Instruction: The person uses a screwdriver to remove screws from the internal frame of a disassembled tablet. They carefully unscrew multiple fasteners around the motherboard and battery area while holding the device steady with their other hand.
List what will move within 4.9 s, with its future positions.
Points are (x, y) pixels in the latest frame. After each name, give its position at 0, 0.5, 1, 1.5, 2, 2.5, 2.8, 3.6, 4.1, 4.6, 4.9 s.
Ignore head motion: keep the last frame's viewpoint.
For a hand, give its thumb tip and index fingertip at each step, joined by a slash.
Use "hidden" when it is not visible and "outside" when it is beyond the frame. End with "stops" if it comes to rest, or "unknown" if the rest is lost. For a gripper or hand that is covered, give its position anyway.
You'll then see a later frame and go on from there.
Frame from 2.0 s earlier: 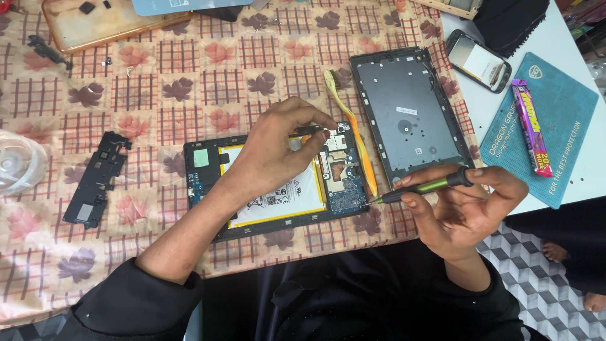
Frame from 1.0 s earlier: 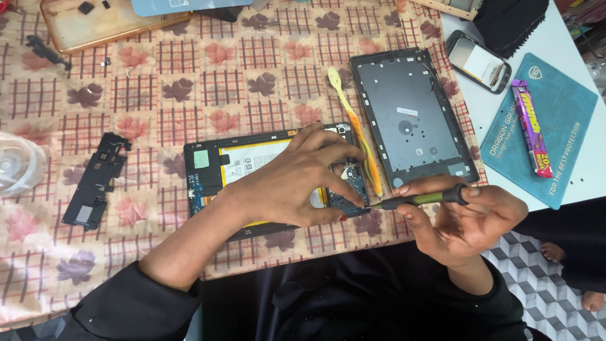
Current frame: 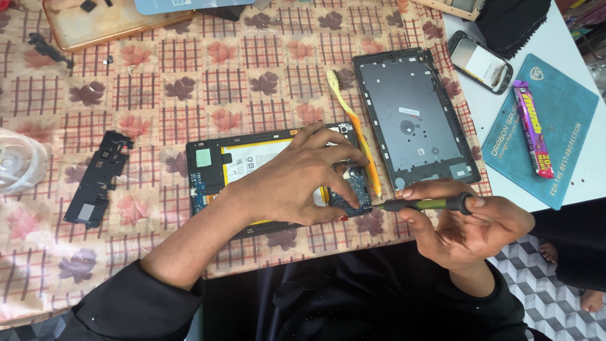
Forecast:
green and black screwdriver: (419, 205) (421, 209) (424, 211) (418, 208) (418, 208) (419, 211) (423, 211) (424, 210) (421, 212) (401, 192) (397, 178)
right hand: (407, 209)/(469, 193) (410, 213)/(474, 196) (411, 214)/(468, 189) (404, 212)/(467, 193) (406, 214)/(467, 196) (408, 214)/(470, 201) (413, 215)/(479, 206) (417, 213)/(482, 208) (412, 217)/(473, 202) (407, 204)/(440, 177) (385, 199)/(417, 175)

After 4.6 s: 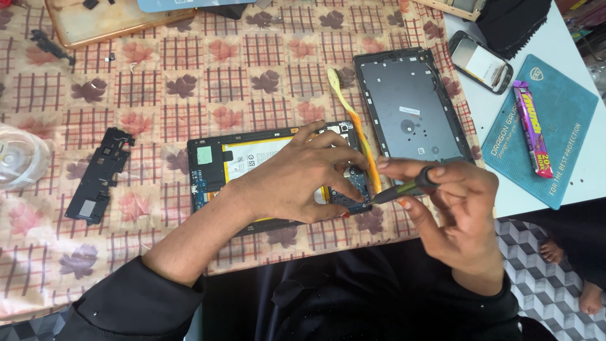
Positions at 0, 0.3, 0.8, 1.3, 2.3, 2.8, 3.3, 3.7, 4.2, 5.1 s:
green and black screwdriver: (401, 190) (398, 177) (396, 192) (397, 199) (457, 183) (449, 182) (441, 180) (479, 187) (506, 212) (502, 210)
opened tablet with exposed battery: (279, 180) (279, 180) (279, 180) (279, 181) (283, 180) (279, 174) (251, 153) (263, 160) stops
black plastic speaker module: (99, 174) (99, 174) (99, 174) (99, 174) (99, 174) (99, 174) (99, 174) (106, 174) (114, 173) (120, 186)
left hand: (340, 222)/(350, 207) (342, 216)/(348, 206) (337, 212)/(348, 206) (340, 205)/(352, 199) (325, 136)/(330, 110) (291, 227)/(340, 152) (286, 142)/(237, 76) (185, 122)/(128, 83) (117, 194)/(79, 161) (288, 231)/(283, 178)
right hand: (408, 202)/(441, 175) (386, 198)/(418, 173) (379, 209)/(416, 182) (393, 212)/(425, 183) (445, 182)/(521, 175) (433, 182)/(503, 177) (423, 180)/(493, 166) (478, 186)/(558, 187) (513, 212)/(590, 226) (505, 205)/(587, 219)

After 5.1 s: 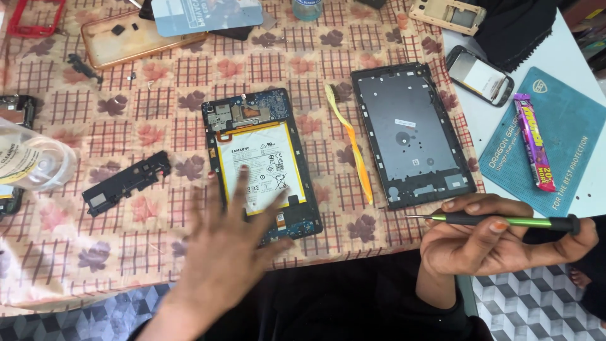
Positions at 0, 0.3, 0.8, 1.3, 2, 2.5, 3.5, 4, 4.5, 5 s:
green and black screwdriver: (492, 220) (509, 224) (509, 216) (543, 197) (481, 170) (482, 169) (454, 166) (478, 175) (466, 170) (397, 161)
opened tablet with exposed battery: (261, 169) (261, 176) (242, 196) (248, 208) (285, 230) (286, 228) (287, 225) (287, 230) stops
left hand: (281, 234)/(276, 184) (280, 259)/(286, 223) (211, 236)/(210, 218) (289, 198)/(265, 145) (346, 242)/(324, 181) (345, 234)/(325, 180) (319, 221)/(344, 188) (323, 212)/(347, 187) (312, 227)/(334, 208) (386, 259)/(352, 192)
right hand: (494, 214)/(579, 230) (511, 221)/(595, 247) (507, 213)/(599, 243) (516, 188)/outside (461, 178)/(534, 167) (463, 174)/(537, 167) (430, 172)/(520, 160) (458, 180)/(541, 173) (443, 176)/(530, 162) (384, 171)/(450, 150)

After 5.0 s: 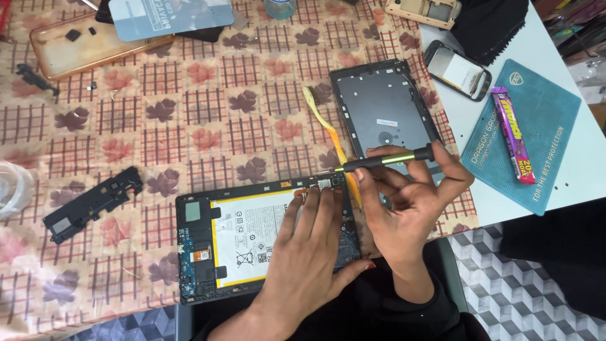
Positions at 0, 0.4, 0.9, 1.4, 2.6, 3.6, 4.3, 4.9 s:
green and black screwdriver: (376, 162) (385, 165) (377, 166) (377, 168) (347, 161) (337, 158) (351, 151) (333, 156)
left hand: (368, 261)/(332, 195) (344, 239)/(333, 197) (334, 226)/(327, 193) (335, 228)/(326, 198) (336, 232)/(328, 199) (342, 234)/(326, 195) (332, 225)/(310, 196) (343, 239)/(321, 209)
right hand: (364, 172)/(428, 150) (373, 173)/(440, 147) (365, 175)/(425, 152) (366, 177)/(426, 154) (334, 171)/(362, 141) (314, 168)/(350, 136) (336, 164)/(373, 125) (326, 169)/(351, 137)

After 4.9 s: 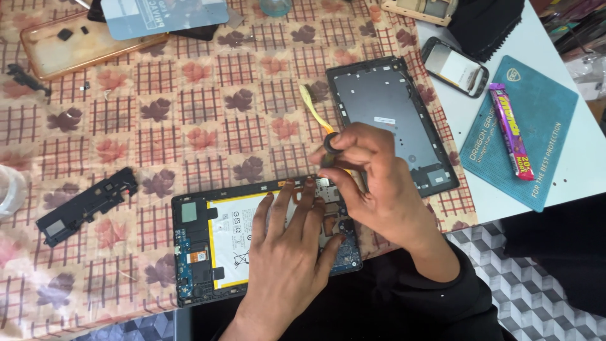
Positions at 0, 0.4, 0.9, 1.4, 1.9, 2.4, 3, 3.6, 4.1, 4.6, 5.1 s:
green and black screwdriver: (329, 156) (335, 156) (339, 152) (333, 157) (353, 153) (475, 139) (437, 135) (382, 141) (334, 151) stops
left hand: (339, 239)/(317, 209) (341, 237)/(317, 210) (314, 241)/(316, 209) (321, 248)/(314, 233) (330, 251)/(313, 205) (329, 248)/(313, 205) (329, 246)/(312, 206) (329, 247)/(312, 209) (328, 246)/(312, 209) (330, 247)/(307, 198) (344, 241)/(298, 186)
right hand: (321, 170)/(346, 136) (318, 172)/(353, 137) (327, 167)/(359, 133) (315, 173)/(348, 143) (346, 159)/(389, 128) (452, 145)/(531, 125) (421, 146)/(484, 122) (370, 160)/(419, 112) (325, 167)/(358, 122) (325, 169)/(360, 127) (327, 172)/(361, 129)

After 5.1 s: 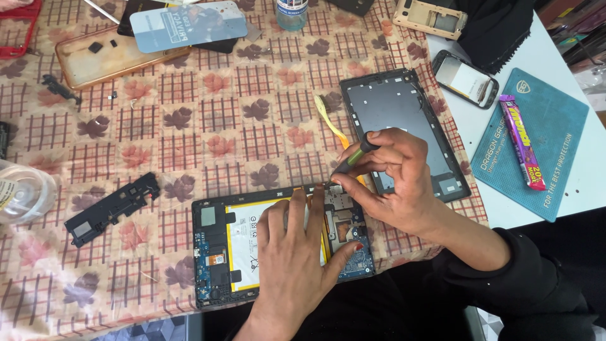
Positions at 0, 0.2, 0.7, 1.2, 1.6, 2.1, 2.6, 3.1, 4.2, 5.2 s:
green and black screwdriver: (349, 162) (354, 159) (354, 161) (343, 175) (343, 162) (348, 181) (347, 179) (343, 157) (482, 124) (473, 142)
left hand: (359, 246)/(313, 191) (358, 245)/(313, 192) (350, 240)/(313, 194) (343, 236)/(315, 199) (340, 237)/(313, 198) (337, 237)/(309, 202) (336, 237)/(314, 202) (334, 236)/(316, 206) (336, 238)/(321, 211) (332, 238)/(320, 214)
right hand: (341, 177)/(377, 136) (344, 175)/(383, 131) (344, 177)/(382, 135) (330, 194)/(354, 160) (346, 175)/(367, 143) (325, 199)/(356, 164) (324, 192)/(367, 153) (336, 172)/(358, 130) (462, 142)/(527, 108) (444, 157)/(524, 115)

